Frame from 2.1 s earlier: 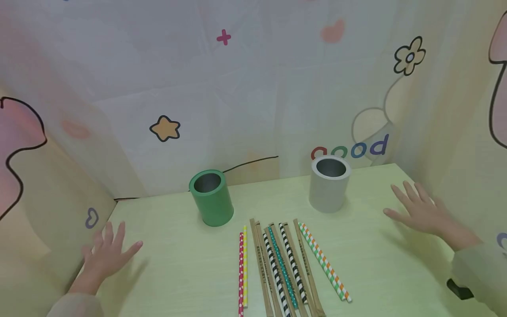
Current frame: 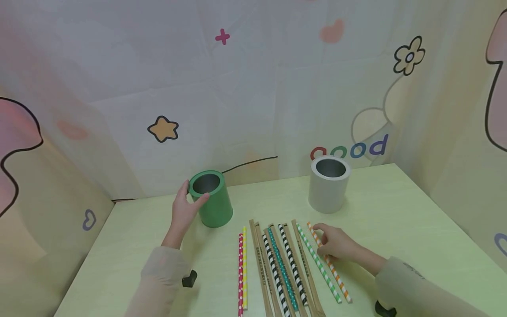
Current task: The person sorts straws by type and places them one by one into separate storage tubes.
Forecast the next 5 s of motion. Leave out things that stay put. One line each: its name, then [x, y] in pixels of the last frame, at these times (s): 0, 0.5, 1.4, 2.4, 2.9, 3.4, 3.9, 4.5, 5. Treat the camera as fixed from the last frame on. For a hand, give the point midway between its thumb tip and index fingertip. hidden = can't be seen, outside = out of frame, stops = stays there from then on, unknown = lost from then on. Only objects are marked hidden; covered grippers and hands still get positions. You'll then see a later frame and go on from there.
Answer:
orange and white striped straw: [330, 262] [332, 260] [292, 201] [237, 154] [226, 166] [217, 179] stops
right hand: [313, 234] [316, 231] [283, 183] [240, 147] [230, 161] [228, 170] [250, 184] [283, 204] [296, 218]

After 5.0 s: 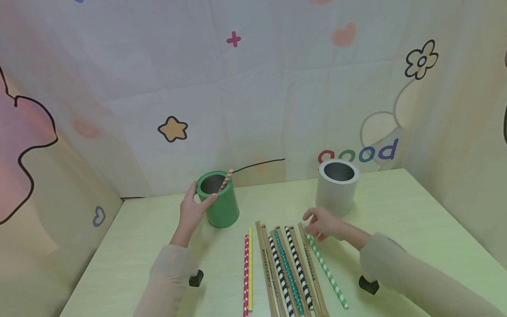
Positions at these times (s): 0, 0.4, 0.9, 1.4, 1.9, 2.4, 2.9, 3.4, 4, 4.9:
green and white striped straw: [326, 269] [326, 269] [328, 265] [330, 264] [317, 239] [285, 186] [259, 154] [243, 162] [232, 174] [226, 180]
right hand: [303, 221] [307, 232] [306, 234] [308, 231] [301, 205] [284, 158] [271, 137] [257, 148] [241, 165] [254, 183]

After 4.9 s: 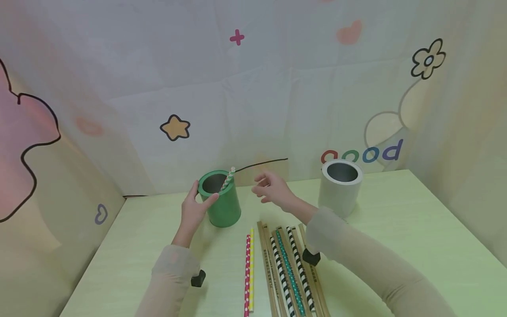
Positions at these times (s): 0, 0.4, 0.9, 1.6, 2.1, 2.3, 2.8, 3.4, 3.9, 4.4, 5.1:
black and white striped straw: [301, 268] [301, 268] [301, 268] [301, 268] [300, 268] [301, 268] [304, 266] [301, 250] [278, 197] [254, 157] [235, 170]
right hand: [256, 183] [270, 195] [283, 214] [288, 230] [285, 231] [286, 231] [288, 229] [285, 218] [275, 172] [264, 144] [243, 163]

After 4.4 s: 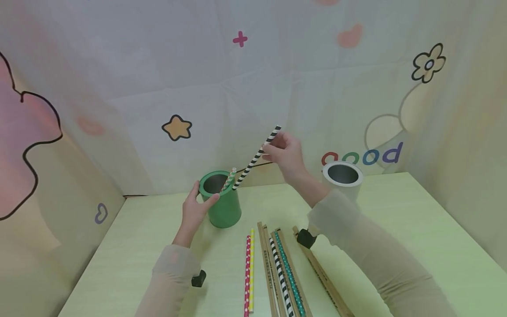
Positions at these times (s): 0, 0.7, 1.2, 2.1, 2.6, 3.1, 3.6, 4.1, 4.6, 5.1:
black and white striped straw: [257, 158] [236, 171] [228, 181] stops
right hand: [266, 145] [244, 163] [244, 173] [268, 207] [276, 222] [278, 232] [278, 239] [279, 242] [281, 243] [280, 232]

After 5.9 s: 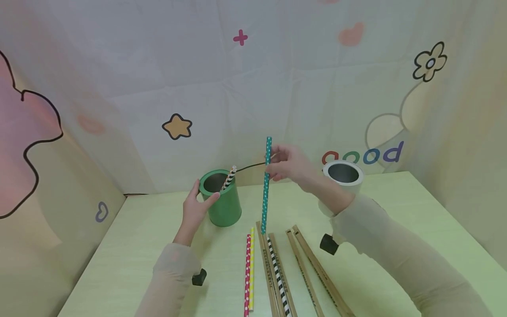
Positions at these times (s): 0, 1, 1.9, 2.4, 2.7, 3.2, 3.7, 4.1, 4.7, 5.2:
teal polka-dot straw: [266, 185] [238, 167] [228, 182] stops
right hand: [267, 164] [246, 161] [246, 171] [253, 175] [258, 185] [265, 210] [271, 231] [272, 241] [277, 240] [270, 241]

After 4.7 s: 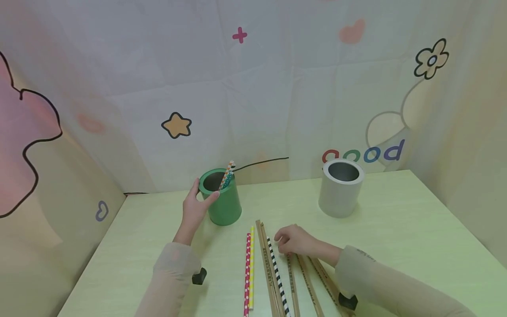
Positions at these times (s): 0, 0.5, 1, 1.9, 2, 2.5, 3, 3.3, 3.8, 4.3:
black and white striped straw: [277, 276] [277, 276] [282, 276] [281, 271] [278, 264] [262, 216] [249, 164] [245, 157] [239, 166] [229, 177]
right hand: [277, 239] [269, 240] [271, 238] [267, 228] [265, 222] [261, 175] [266, 136] [264, 132] [255, 146] [248, 163]

